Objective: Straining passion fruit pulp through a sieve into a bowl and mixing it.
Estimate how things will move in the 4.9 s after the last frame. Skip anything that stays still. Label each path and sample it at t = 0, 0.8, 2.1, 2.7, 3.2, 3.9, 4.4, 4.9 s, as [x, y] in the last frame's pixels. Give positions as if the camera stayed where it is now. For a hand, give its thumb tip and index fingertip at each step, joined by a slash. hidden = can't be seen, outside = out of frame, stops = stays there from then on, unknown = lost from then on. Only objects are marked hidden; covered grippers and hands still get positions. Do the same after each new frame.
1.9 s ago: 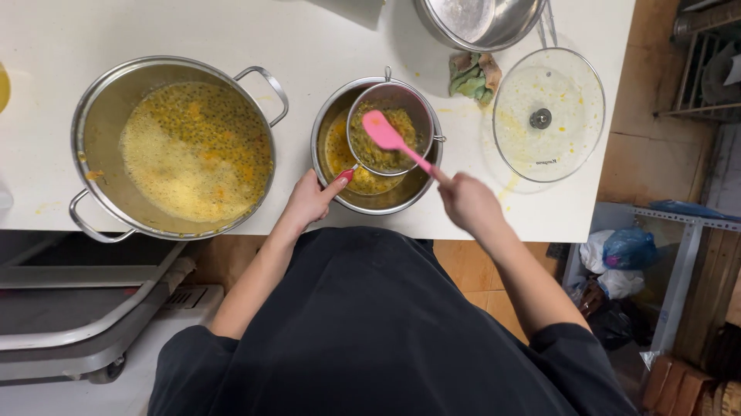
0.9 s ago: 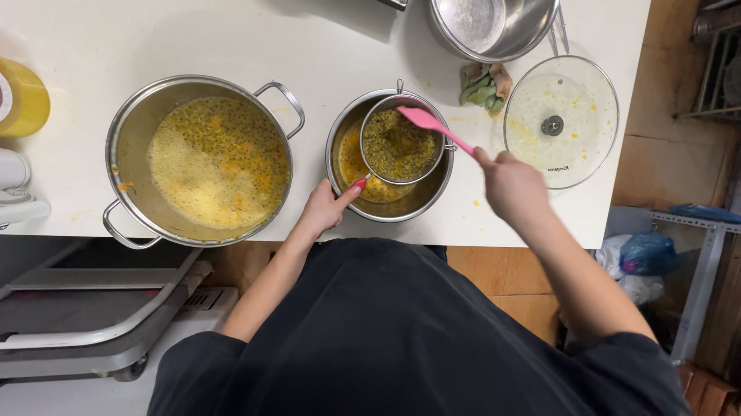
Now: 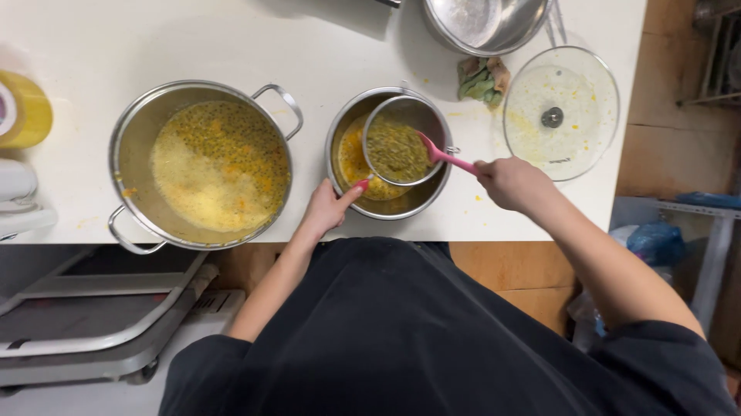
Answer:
pink silicone spatula: [446, 157] [411, 168] [420, 155] [427, 163] [423, 162] [435, 142] [442, 138] [433, 171]
right hand: [479, 175]/[475, 168] [440, 200]/[425, 204] [446, 183]/[434, 164] [465, 190]/[449, 173] [461, 191]/[447, 174] [472, 171]/[463, 155] [477, 170]/[473, 155] [466, 195]/[449, 173]

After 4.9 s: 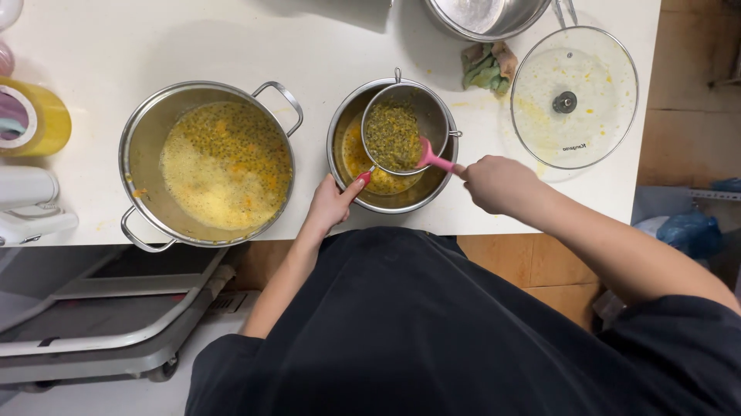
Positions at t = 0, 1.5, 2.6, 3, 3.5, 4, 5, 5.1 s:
pink silicone spatula: [440, 163] [429, 147] [412, 153] [437, 141] [428, 162] [448, 124] [435, 155] [433, 154]
right hand: [475, 186]/[457, 165] [465, 181]/[456, 164] [460, 178]/[442, 160] [477, 167]/[463, 150] [460, 184]/[449, 170] [487, 147]/[481, 137] [474, 179]/[459, 167] [472, 183]/[458, 164]

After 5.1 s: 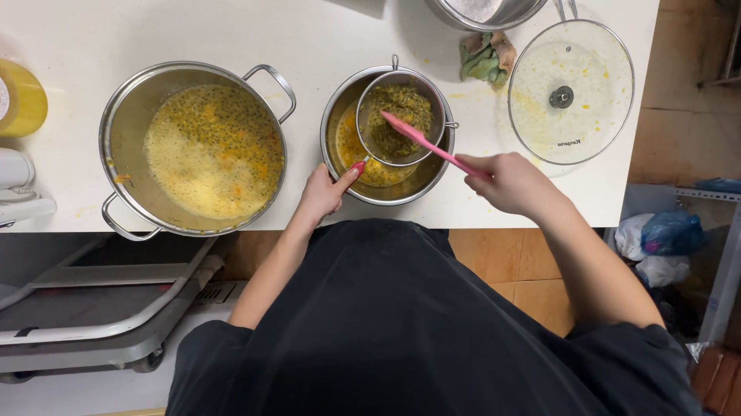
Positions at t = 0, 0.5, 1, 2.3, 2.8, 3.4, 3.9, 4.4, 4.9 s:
pink silicone spatula: [430, 146] [431, 107] [384, 124] [422, 141] [432, 128] [426, 144] [430, 119] [416, 137] [413, 136]
right hand: [469, 177]/[455, 157] [471, 126]/[478, 129] [416, 154]/[419, 149] [454, 171]/[448, 159] [465, 161]/[459, 146] [469, 170]/[461, 155] [468, 157]/[460, 140] [455, 165]/[447, 155] [466, 169]/[442, 146]

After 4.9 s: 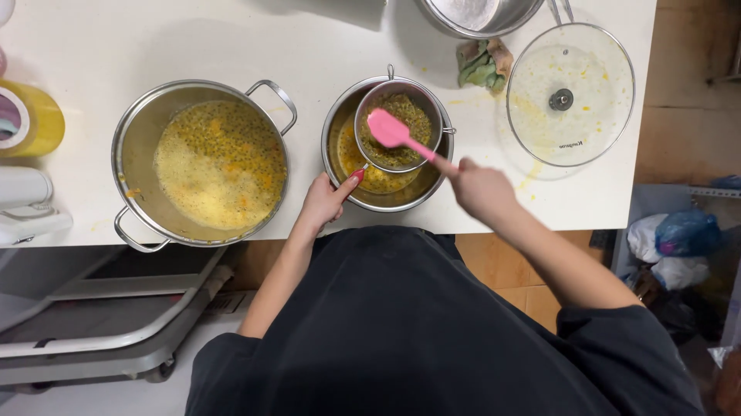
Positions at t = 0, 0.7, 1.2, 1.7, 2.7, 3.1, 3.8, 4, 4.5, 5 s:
pink silicone spatula: [411, 143] [431, 139] [418, 156] [432, 138] [434, 150] [428, 101] [425, 176] [423, 168] [432, 165] [423, 158]
right hand: [465, 174]/[440, 152] [469, 164]/[463, 154] [467, 189]/[447, 164] [468, 164]/[460, 153] [470, 177]/[460, 156] [491, 133]/[463, 115] [444, 192]/[433, 181] [440, 189]/[436, 174] [466, 188]/[458, 193] [463, 181]/[449, 166]

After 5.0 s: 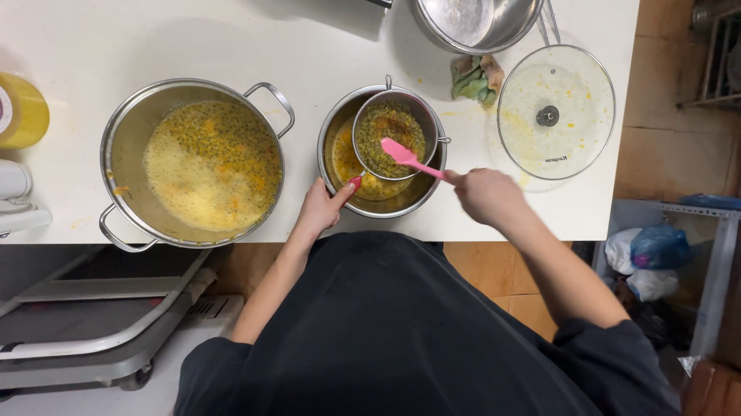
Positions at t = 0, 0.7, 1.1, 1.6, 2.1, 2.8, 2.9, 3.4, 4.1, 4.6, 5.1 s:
metal sieve with red handle: [395, 135] [395, 138] [390, 137] [394, 135] [393, 136] [393, 138] [393, 138] [396, 139] [394, 147] [391, 133] [395, 117]
pink silicone spatula: [419, 165] [430, 150] [422, 147] [424, 149] [412, 166] [440, 136] [439, 118] [418, 177] [425, 173] [425, 156] [431, 158]
left hand: [356, 184]/[346, 191] [355, 186]/[345, 192] [353, 184]/[339, 193] [353, 185]/[340, 190] [352, 185]/[340, 190] [352, 186]/[343, 190] [352, 186]/[342, 190] [356, 185]/[342, 193] [352, 195]/[338, 219] [347, 191]/[333, 215] [344, 178]/[334, 201]
right hand: [457, 190]/[444, 174] [468, 177]/[456, 163] [454, 160]/[463, 168] [467, 163]/[444, 158] [456, 187]/[438, 170] [476, 157]/[493, 159] [480, 152]/[487, 144] [438, 190]/[438, 189] [462, 205]/[452, 191] [457, 206]/[449, 180] [459, 209]/[458, 182]

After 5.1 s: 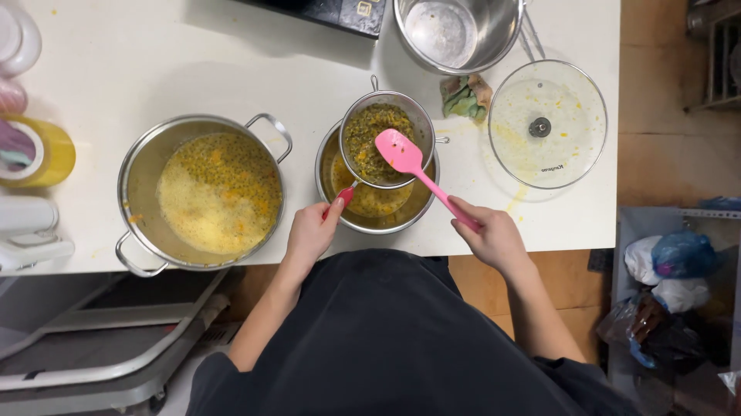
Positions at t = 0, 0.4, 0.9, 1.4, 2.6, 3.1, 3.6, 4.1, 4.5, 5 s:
metal sieve with red handle: [387, 140] [447, 42] [467, 7] outside outside outside outside outside outside outside
pink silicone spatula: [424, 177] [500, 132] [504, 146] [504, 148] [521, 0] [483, 63] [473, 58] [507, 34] [478, 52] outside
left hand: [342, 200]/[335, 222] [382, 110]/[367, 131] [404, 34]/[391, 31] [415, 15]/[399, 10] [419, 15]/[400, 13] [408, 20]/[390, 13] [411, 25]/[395, 17] [411, 19]/[392, 17] [417, 22]/[399, 19] [419, 17]/[400, 11]
right hand: [455, 224]/[452, 198] [494, 204]/[501, 180] [496, 206]/[506, 184] [497, 205]/[506, 183] [541, 69]/[536, 34] [515, 102]/[503, 79] [508, 102]/[502, 77] [524, 90]/[515, 68] [501, 101]/[499, 73] [556, 54]/[537, 22]

